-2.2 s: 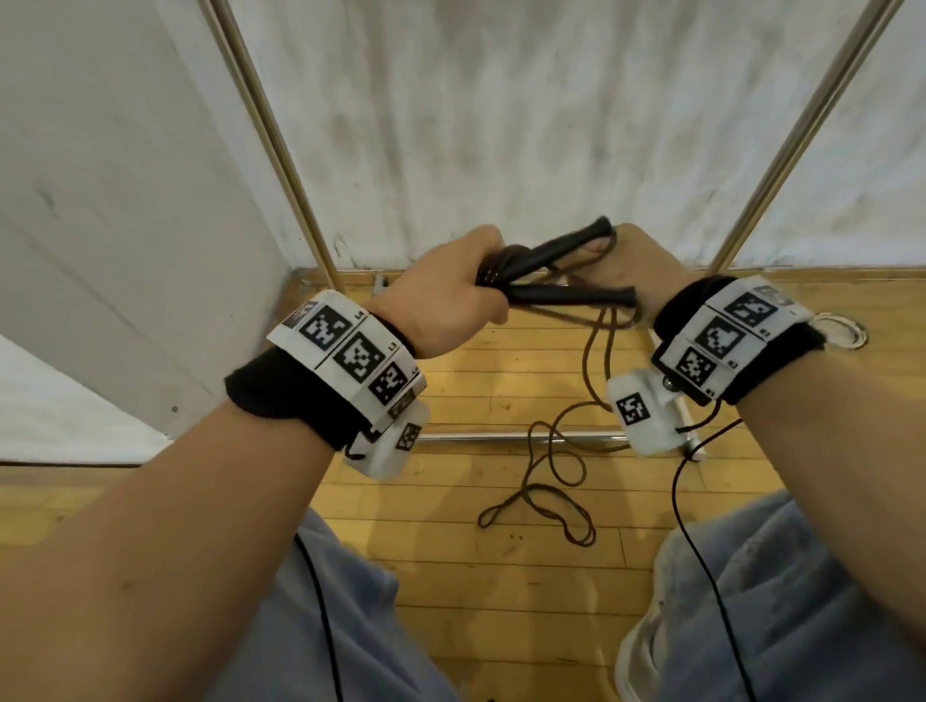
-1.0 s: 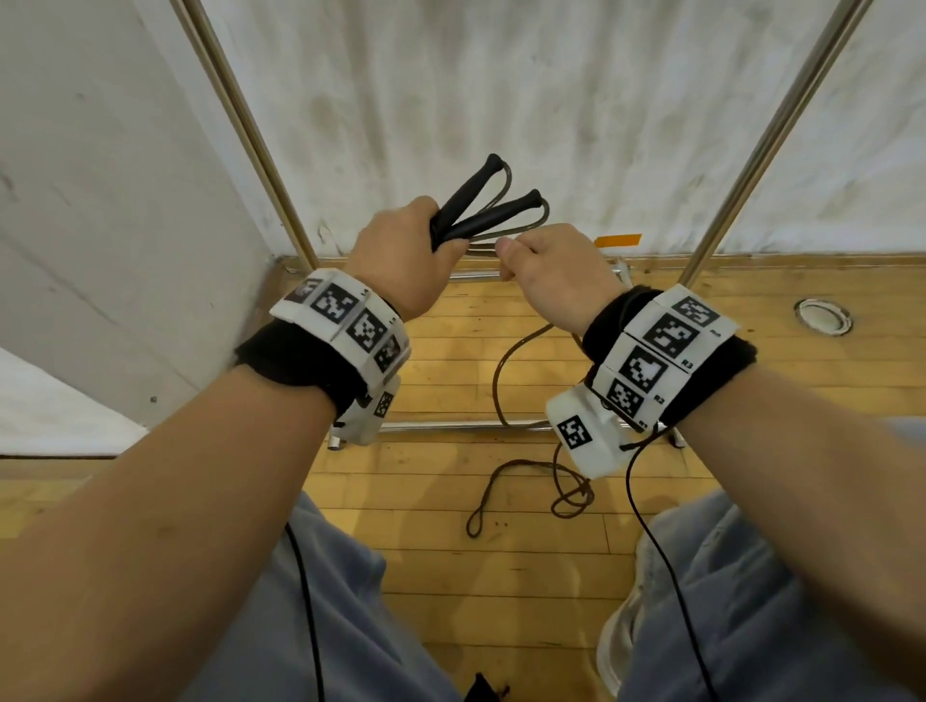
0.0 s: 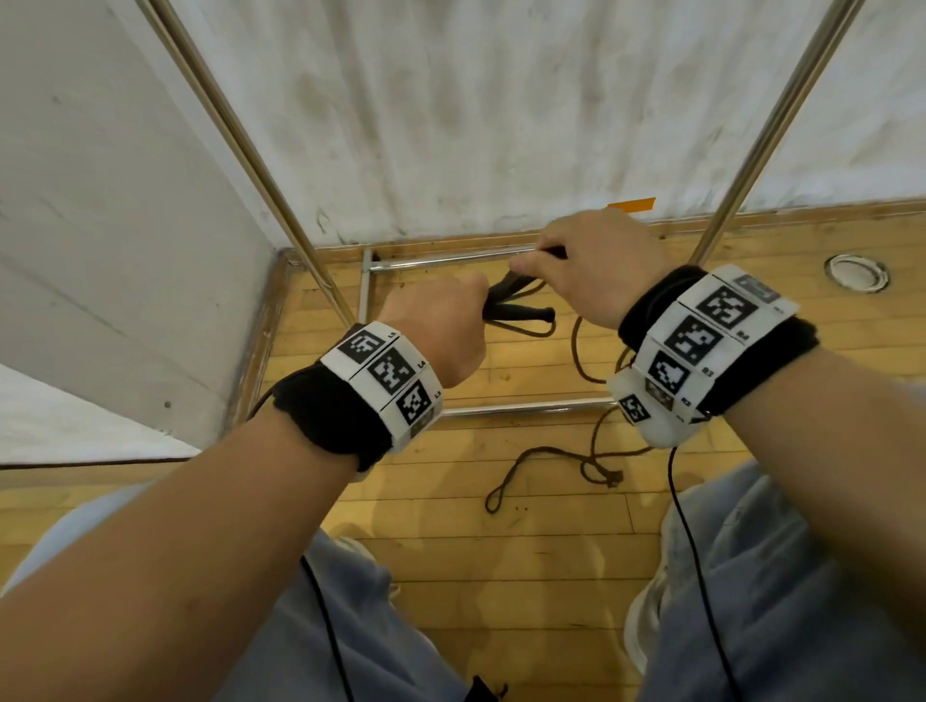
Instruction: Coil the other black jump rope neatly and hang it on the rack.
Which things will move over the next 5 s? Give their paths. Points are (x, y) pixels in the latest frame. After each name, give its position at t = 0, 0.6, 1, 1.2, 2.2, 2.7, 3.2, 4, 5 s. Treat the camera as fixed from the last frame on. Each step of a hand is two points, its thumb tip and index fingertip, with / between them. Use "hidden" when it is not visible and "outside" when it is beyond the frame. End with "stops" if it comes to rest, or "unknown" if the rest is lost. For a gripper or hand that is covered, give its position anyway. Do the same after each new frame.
black jump rope: (496, 301) (500, 246) (477, 179) (466, 164) (472, 257) (503, 282) (508, 312) (486, 214) (393, 167)
left hand: (475, 307)/(477, 299) (497, 270)/(491, 260) (478, 200)/(467, 179) (472, 186)/(459, 170) (463, 269)/(455, 251) (535, 309)/(502, 280) (516, 329)/(506, 326) (511, 223)/(493, 248) (417, 171)/(392, 143)
right hand: (507, 249)/(541, 274) (524, 245)/(535, 255) (514, 196)/(493, 262) (505, 199)/(484, 231) (503, 290)/(502, 300) (514, 239)/(528, 265) (527, 252)/(560, 276) (506, 228)/(529, 275) (444, 213)/(472, 267)

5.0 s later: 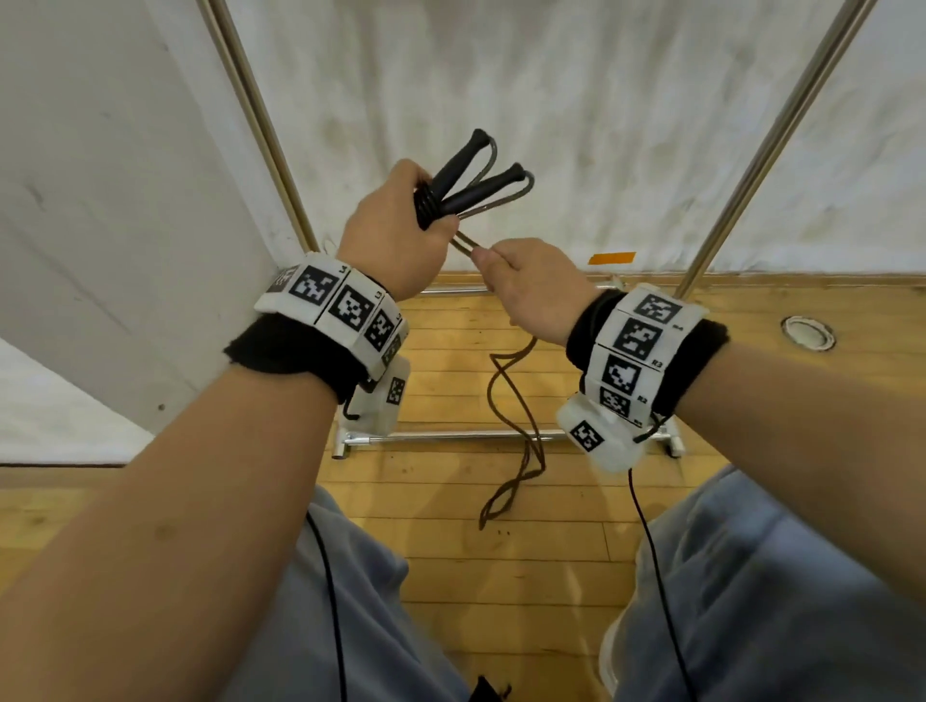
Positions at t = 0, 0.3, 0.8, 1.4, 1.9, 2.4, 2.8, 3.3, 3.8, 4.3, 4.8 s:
black jump rope: (433, 203) (422, 235) (465, 265) (508, 292) (492, 218) (478, 207) (465, 210) (452, 232) (452, 240) (449, 242) (493, 293)
left hand: (451, 208)/(431, 183) (433, 244)/(416, 221) (466, 282)/(454, 266) (524, 308)/(509, 310) (513, 220)/(496, 221) (500, 201)/(488, 204) (485, 206)/(471, 190) (473, 232)/(455, 216) (471, 243)/(449, 226) (459, 249)/(443, 228) (516, 309)/(495, 298)
right hand: (472, 243)/(491, 290) (467, 254)/(467, 286) (488, 243)/(484, 279) (514, 237)/(551, 269) (516, 205)/(505, 233) (480, 263)/(473, 263) (500, 236)/(484, 263) (485, 252)/(487, 291) (503, 257)/(518, 289) (482, 273)/(498, 304) (510, 252)/(521, 277)

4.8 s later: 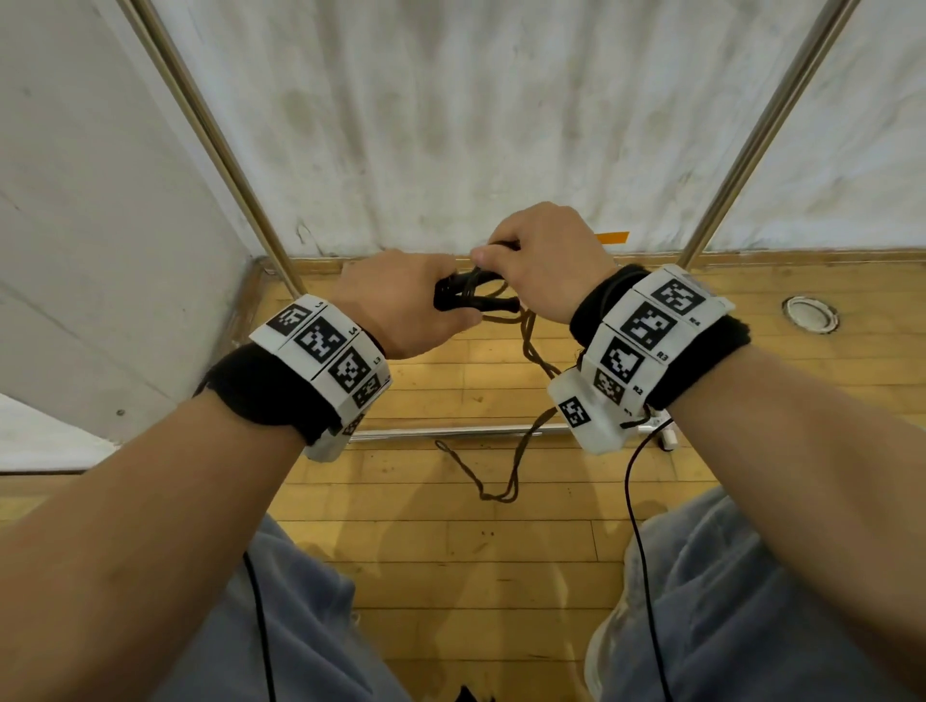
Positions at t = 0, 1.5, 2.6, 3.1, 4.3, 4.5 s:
black jump rope: (454, 291) (380, 198) (469, 300) (400, 185) (458, 263) (443, 239)
left hand: (481, 308)/(458, 295) (399, 188)/(376, 174) (503, 319)/(473, 300) (437, 178)/(408, 191) (499, 281)/(477, 265) (487, 249)/(454, 243)
right hand: (470, 243)/(485, 271) (424, 279)/(450, 311) (474, 223)/(488, 253) (430, 285)/(428, 315) (479, 214)/(479, 241) (471, 247)/(449, 257)

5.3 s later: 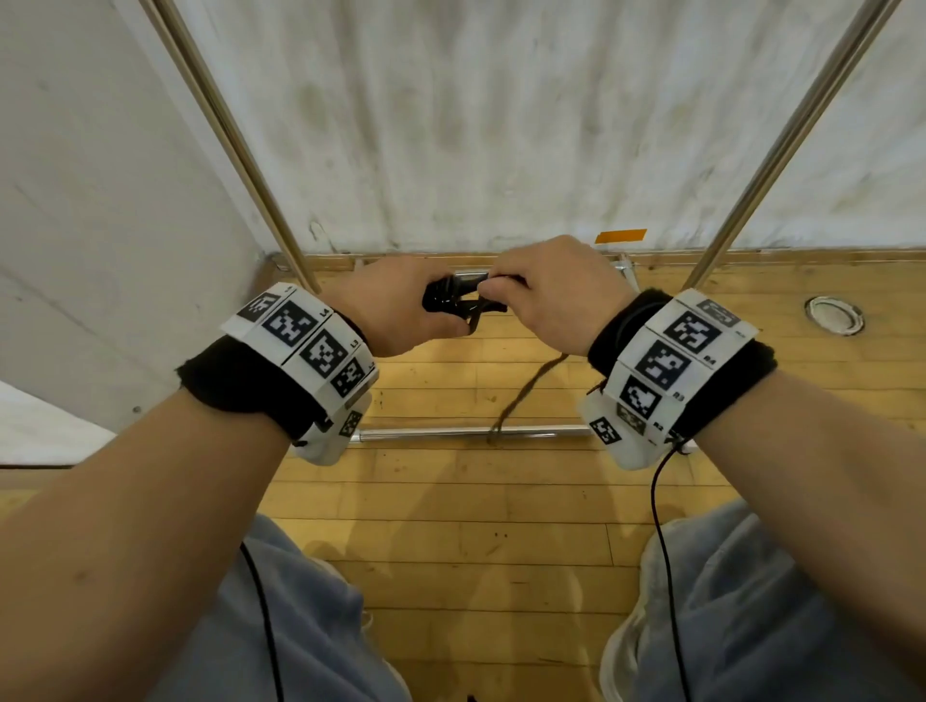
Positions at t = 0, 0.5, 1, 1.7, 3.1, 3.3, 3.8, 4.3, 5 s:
black jump rope: (446, 295) (480, 291) (431, 219) (467, 277) (458, 318) (460, 310) (469, 269) (456, 238) (456, 244)
left hand: (468, 322)/(453, 306) (525, 305)/(510, 288) (473, 230)/(449, 215) (503, 296)/(473, 288) (491, 353)/(478, 315) (504, 332)/(473, 322) (529, 303)/(476, 286) (482, 251)/(456, 244) (489, 256)/(437, 240)
right hand: (478, 274)/(489, 294) (485, 230)/(494, 267) (481, 273)/(467, 296) (478, 235)/(482, 264) (457, 282)/(456, 304) (453, 268)/(450, 294) (483, 206)/(469, 251) (472, 266)/(463, 281) (483, 275)/(488, 311)

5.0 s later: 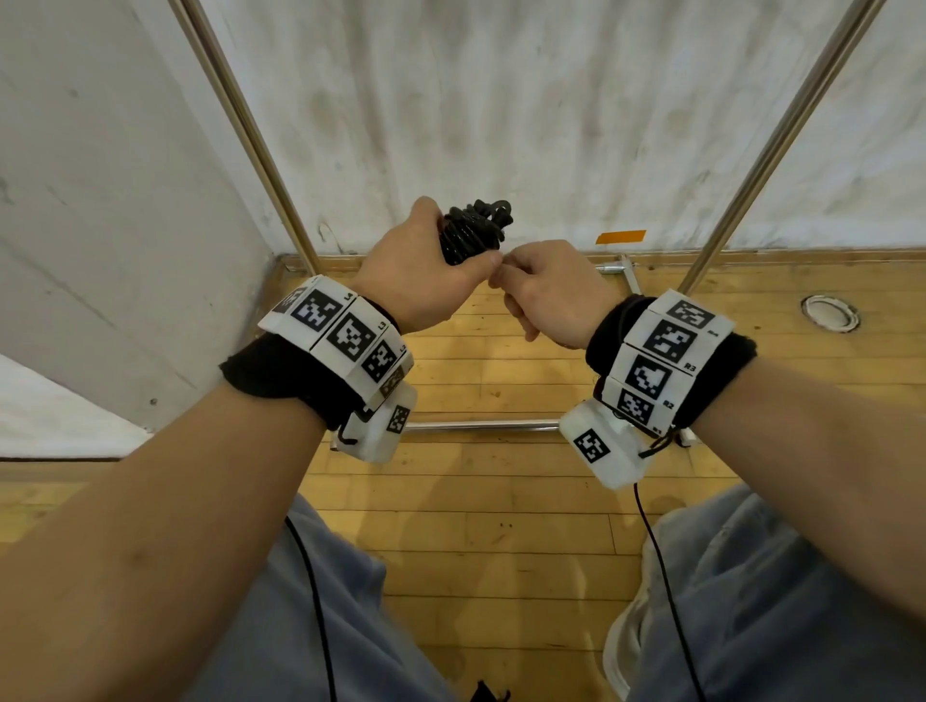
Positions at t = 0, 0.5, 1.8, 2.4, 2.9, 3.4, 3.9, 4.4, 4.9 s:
black jump rope: (467, 234) (463, 229) (462, 228) (460, 223) (465, 219) (459, 224) (457, 228) (457, 242) (474, 252)
left hand: (498, 246)/(449, 232) (491, 225)/(476, 222) (489, 237)/(471, 214) (475, 204)/(467, 200) (485, 214)/(467, 205) (499, 236)/(453, 183) (486, 224)/(472, 206) (487, 229)/(480, 222) (474, 201)/(480, 211)
right hand: (492, 264)/(497, 297) (508, 241)/(495, 264) (499, 231)/(485, 252) (501, 225)/(489, 231) (499, 223)/(494, 236) (505, 235)/(482, 246) (497, 222)/(499, 214) (484, 249)/(494, 236) (498, 231)/(504, 233)

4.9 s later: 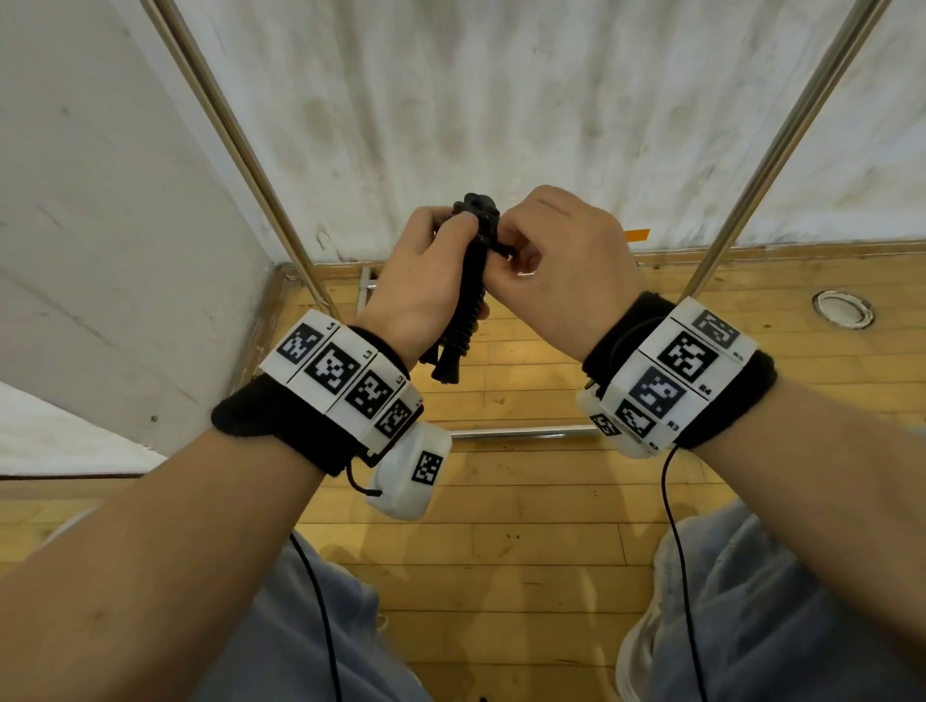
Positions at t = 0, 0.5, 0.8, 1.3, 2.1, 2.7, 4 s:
black jump rope: (469, 268) (455, 229) (467, 232) (455, 248) (453, 262) (471, 239) (474, 207)
left hand: (468, 214)/(474, 224) (464, 214)/(455, 204) (480, 211)/(480, 200) (508, 234)/(470, 212) (478, 227)/(463, 195) (527, 226)/(510, 218) (536, 182)/(514, 180)
right hand: (493, 245)/(500, 247) (483, 235)/(478, 246) (512, 239)/(506, 250) (495, 255)/(476, 270) (526, 207)/(505, 223) (547, 196)/(528, 223) (541, 175)/(530, 222)

